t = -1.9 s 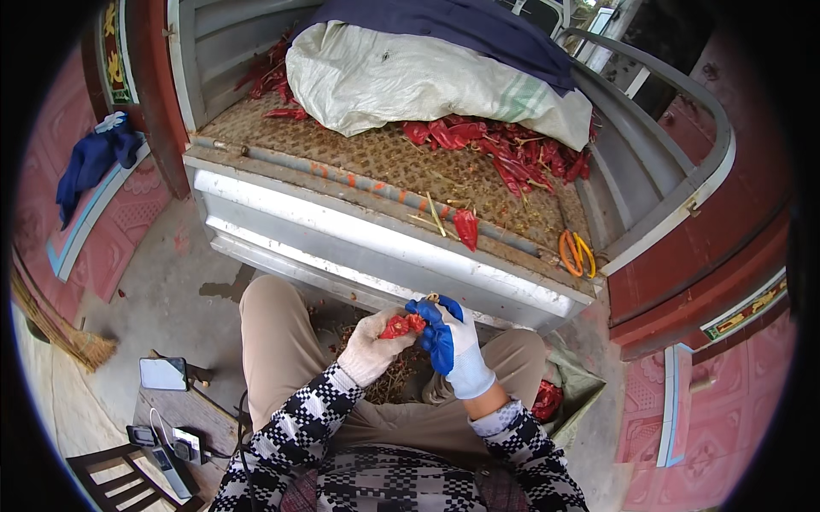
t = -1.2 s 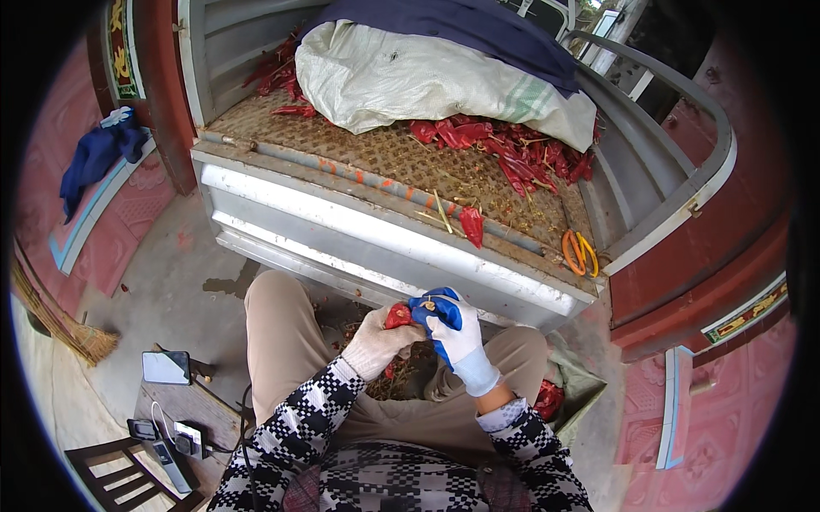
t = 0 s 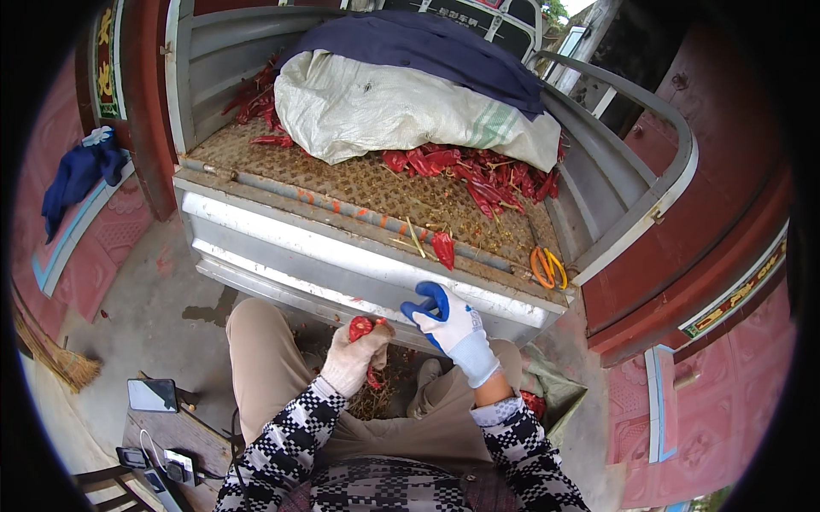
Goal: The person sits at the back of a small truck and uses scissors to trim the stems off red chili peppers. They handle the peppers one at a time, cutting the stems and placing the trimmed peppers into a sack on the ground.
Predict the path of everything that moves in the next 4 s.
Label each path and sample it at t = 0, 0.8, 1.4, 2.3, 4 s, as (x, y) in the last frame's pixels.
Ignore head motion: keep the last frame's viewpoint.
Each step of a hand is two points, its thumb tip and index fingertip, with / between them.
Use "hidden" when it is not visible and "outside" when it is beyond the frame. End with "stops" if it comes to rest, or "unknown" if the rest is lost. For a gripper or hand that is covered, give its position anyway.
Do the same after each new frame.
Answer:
bunch of red chili peppers: (364, 332) (362, 322) (364, 330) (358, 325) (380, 344)
red chili pepper: (443, 248) (405, 311) (386, 327) (378, 318) hidden
left hand: (387, 334)/(387, 337) (381, 326)/(387, 318) (389, 336)/(392, 334) (376, 331)/(378, 323) (405, 355)/(392, 311)
right hand: (416, 306)/(422, 297) (405, 332)/(418, 315) (397, 329)/(394, 310) (418, 314)/(414, 300) (402, 343)/(406, 315)

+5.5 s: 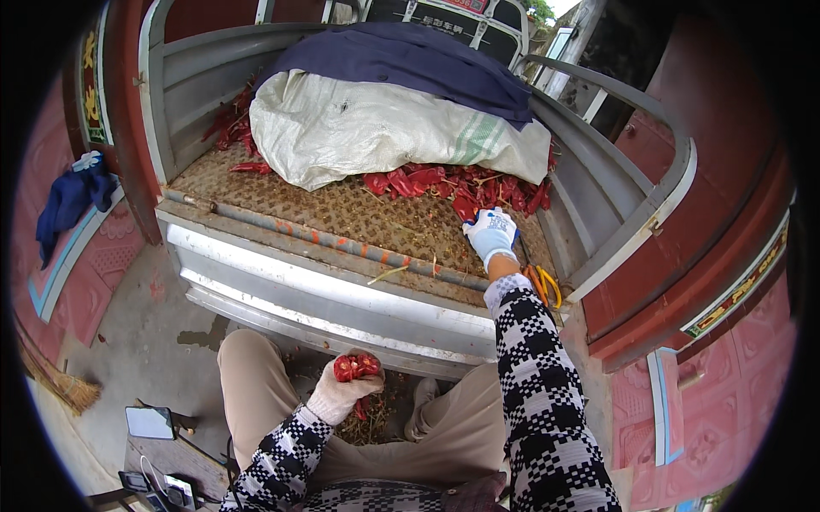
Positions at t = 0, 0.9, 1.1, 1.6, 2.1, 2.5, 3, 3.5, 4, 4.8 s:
bunch of red chili peppers: (356, 367) (338, 349) (340, 351) (353, 362) (357, 362) (352, 363) (360, 361) (350, 365) (350, 373) (528, 425)
red chili pepper: (466, 209) (363, 354) (364, 358) (360, 364) (361, 375) (359, 370) (369, 363) (365, 367) hidden hidden
left hand: (376, 383)/(375, 370) (355, 360)/(358, 347) (359, 363)/(361, 352) (367, 366)/(351, 351) (379, 386)/(380, 359) (378, 379)/(378, 361) (380, 374)/(373, 355) (377, 379)/(370, 358) (342, 358)/(359, 347) (400, 395)/(396, 353)
right hand: (467, 225)/(483, 218) (389, 376)/(390, 364) (377, 381)/(378, 364) (386, 355)/(386, 334) (386, 368)/(376, 343) (378, 359)/(376, 338) (387, 331)/(375, 339) (404, 331)/(397, 325) (348, 393)/(370, 344) (561, 383)/(578, 370)

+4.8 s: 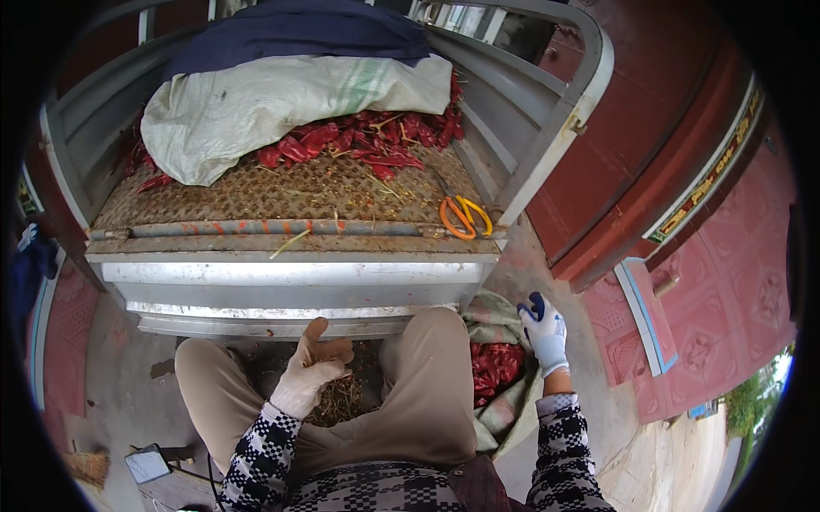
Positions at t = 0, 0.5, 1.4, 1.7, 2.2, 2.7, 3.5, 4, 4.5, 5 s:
orange-handled scissors: (459, 209) (459, 209) (459, 209) (455, 206) (469, 219) (411, 313) (359, 390) (349, 385) (347, 360) (352, 359)
bunch of red chili peppers: hidden (376, 166) (304, 329) (311, 333) (304, 332) (294, 327) (293, 341) (283, 337) (271, 338) (291, 339)
left hand: (336, 367)/(326, 324) (318, 362)/(315, 333) (315, 340)/(305, 313) (318, 341)/(325, 327) (308, 345)/(321, 328) (299, 339)/(312, 328) (290, 349)/(306, 333) (285, 348)/(299, 336) (277, 351)/(285, 350) (293, 350)/(297, 338)
right hand: (517, 312)/(533, 295) (375, 174)/(390, 162) (315, 284)/(332, 276) (454, 223)/(470, 207) (478, 238)/(492, 225) (424, 343)/(418, 331) (387, 376)/(378, 434) (382, 360)/(367, 425) (366, 371)/(353, 393) (369, 393)/(375, 343)

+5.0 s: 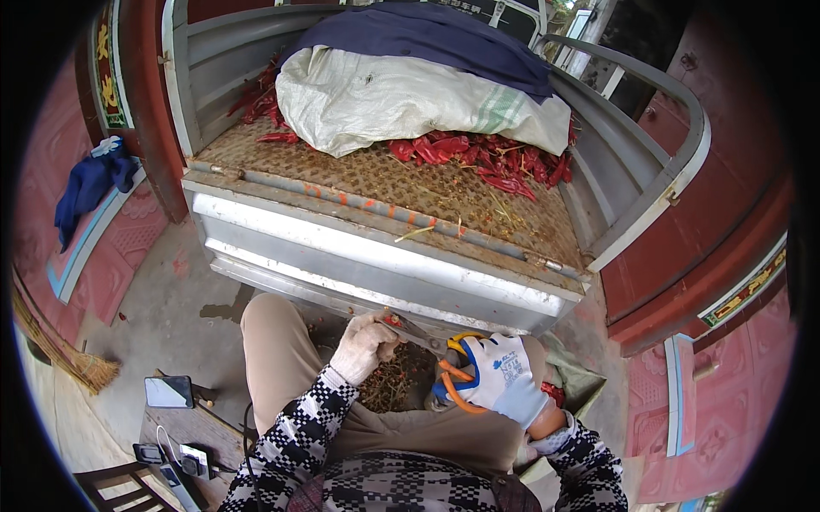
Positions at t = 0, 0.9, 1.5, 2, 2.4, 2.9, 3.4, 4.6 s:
orange-handled scissors: (443, 353) (559, 256) (561, 255) (564, 253) (564, 253) (564, 262) (457, 374) (430, 373)
bunch of red chili peppers: (388, 320) (384, 318) (378, 316) (382, 309) (411, 316) (394, 319) (385, 318) (372, 317)
red chili pepper: hidden (512, 186) (502, 181) (443, 278) (419, 315) hidden hidden hidden
left hand: (388, 329)/(393, 320) (388, 331)/(398, 325) (387, 331)/(392, 326) (399, 312)/(402, 282) (413, 332)/(414, 304) (409, 327)/(416, 313) (398, 331)/(409, 317) (385, 335)/(395, 321)
right hand: (446, 388)/(466, 345) (563, 254)/(578, 259) (511, 192)/(512, 177) (449, 263)/(441, 267) (461, 276)/(465, 276) (568, 280)/(581, 272) (486, 401)/(458, 398) (471, 373)/(424, 400)

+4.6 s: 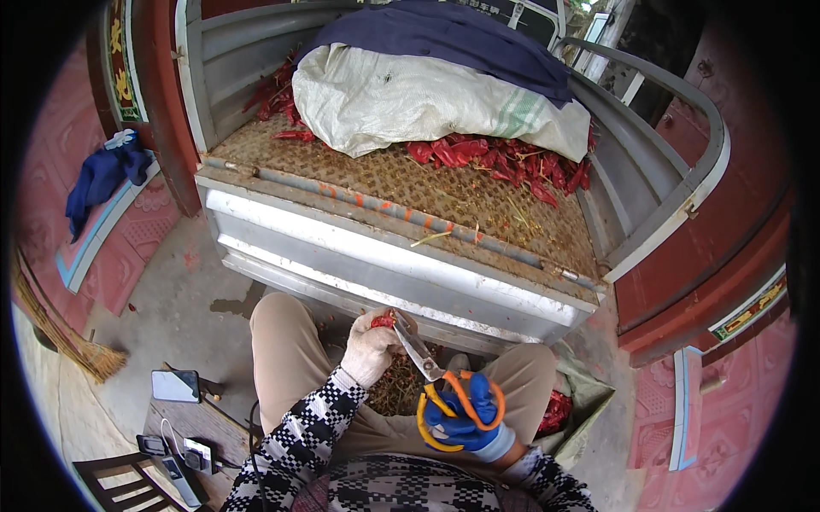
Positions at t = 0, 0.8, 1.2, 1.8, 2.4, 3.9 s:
orange-handled scissors: (439, 381) (452, 329) (442, 340) (447, 344) (486, 331) (582, 258)
bunch of red chili peppers: (383, 321) (383, 325) (382, 317) (390, 324) (396, 332) (395, 314)
red chili pepper: hidden hidden hidden (545, 195) (545, 195) (424, 307)
left hand: (395, 340)/(406, 326) (389, 329)/(397, 324) (396, 334)/(401, 332) (394, 322)/(408, 346) (401, 354)/(407, 352) (404, 319)/(423, 306)
right hand: (481, 381)/(432, 407) (450, 352)/(442, 347) (452, 379)/(468, 327) (463, 381)/(476, 331) (491, 345)/(503, 332) (426, 340)/(436, 330)

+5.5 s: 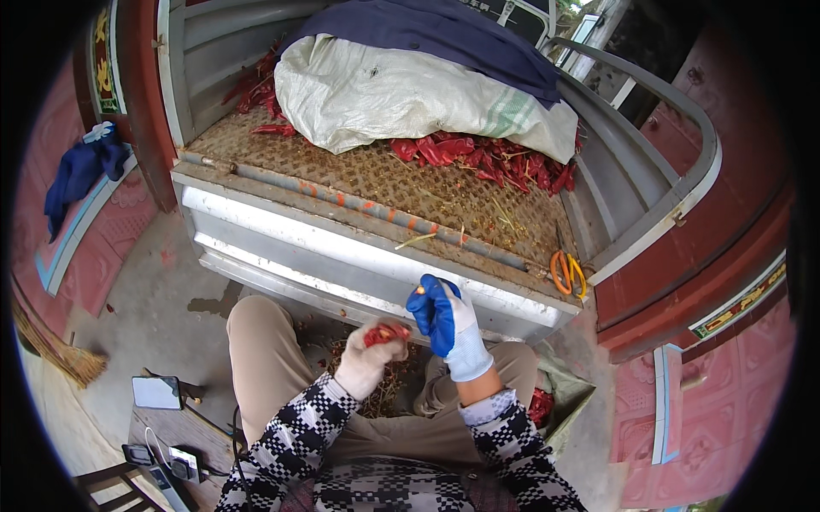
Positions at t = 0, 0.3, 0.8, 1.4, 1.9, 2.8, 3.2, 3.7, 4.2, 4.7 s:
bunch of red chili peppers: (384, 335) (371, 316) (364, 321) (364, 318) (363, 321) (379, 325) (380, 330) (384, 332) (372, 324) (364, 324)
red chili pepper: hidden hidden hidden (462, 181) (450, 229) (398, 323) (393, 328) (401, 331) (389, 323) hidden
left hand: (398, 346)/(402, 335) (385, 331)/(391, 320) (382, 339)/(382, 331) (380, 329)/(391, 325) (386, 335)/(385, 321) (399, 342)/(398, 309) (401, 345)/(403, 339) (399, 341)/(393, 344) (392, 345)/(387, 334) (379, 339)/(380, 332)
right hand: (429, 284)/(416, 294) (464, 266)/(464, 264) (490, 187)/(498, 177) (488, 195)/(490, 166) (476, 237)/(479, 228) (416, 327)/(408, 292) (407, 329)/(404, 315) (413, 309)/(400, 309) (453, 260)/(460, 243) (440, 163)/(452, 156)

